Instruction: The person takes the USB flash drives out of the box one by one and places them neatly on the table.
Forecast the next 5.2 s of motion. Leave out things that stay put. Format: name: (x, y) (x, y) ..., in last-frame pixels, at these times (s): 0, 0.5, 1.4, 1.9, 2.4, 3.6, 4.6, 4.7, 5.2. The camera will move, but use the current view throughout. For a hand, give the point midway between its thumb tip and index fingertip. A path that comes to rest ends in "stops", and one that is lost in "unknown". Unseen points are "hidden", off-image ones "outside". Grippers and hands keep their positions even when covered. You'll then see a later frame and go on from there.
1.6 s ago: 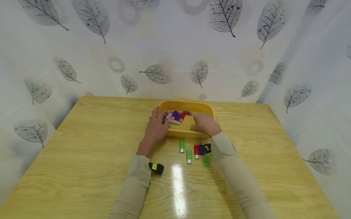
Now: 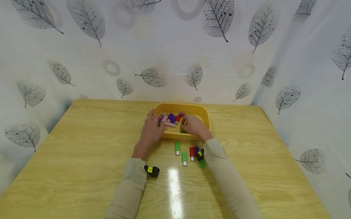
green USB flash drive: (182, 130) (182, 131) hidden hidden (182, 128) (181, 130) (174, 152) (173, 153) (171, 152)
right hand: (181, 126) (180, 128) (180, 132) (181, 132) (183, 131) (178, 130) (173, 157) (173, 158) (170, 157)

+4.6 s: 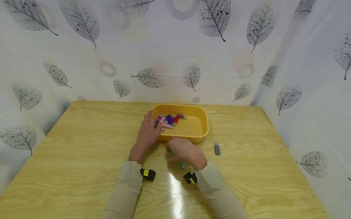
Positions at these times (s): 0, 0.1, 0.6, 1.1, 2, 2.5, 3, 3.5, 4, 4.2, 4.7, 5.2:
right hand: (170, 159) (169, 161) (166, 159) (167, 159) (166, 161) (166, 161) (166, 161) (166, 150) (183, 132) (183, 133) (183, 132) (185, 126)

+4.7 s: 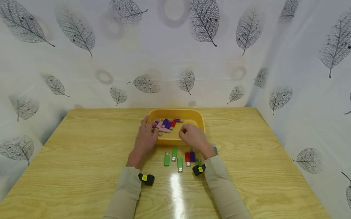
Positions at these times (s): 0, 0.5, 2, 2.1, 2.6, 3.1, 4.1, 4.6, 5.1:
right hand: (180, 134) (182, 129) (182, 120) (182, 120) (178, 121) (179, 125) (176, 129) (177, 130) (178, 128)

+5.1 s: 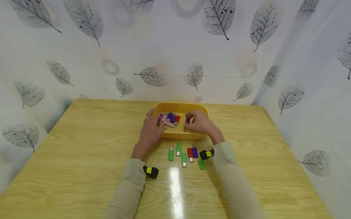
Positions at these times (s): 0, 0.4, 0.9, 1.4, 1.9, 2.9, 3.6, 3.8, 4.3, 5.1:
shiny purple USB flash drive: (188, 121) (184, 138) (175, 170) stops
right hand: (184, 123) (180, 140) (173, 173) (173, 175) (171, 176) (183, 144) (200, 133) stops

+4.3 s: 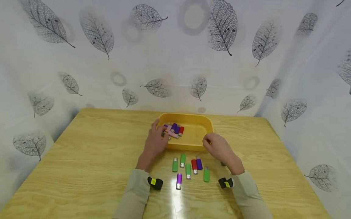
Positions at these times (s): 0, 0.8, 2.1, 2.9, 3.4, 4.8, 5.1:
right hand: (204, 143) (203, 143) (173, 129) (169, 131) (167, 130) (176, 137) (177, 139)

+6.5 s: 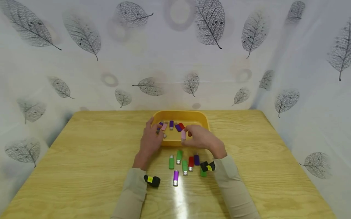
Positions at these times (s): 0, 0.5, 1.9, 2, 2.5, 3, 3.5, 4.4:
pink USB flash drive: (183, 136) (184, 140) (188, 161) stops
right hand: (183, 141) (183, 147) (189, 167) (189, 167) (187, 166) (186, 167) (189, 167) (187, 169)

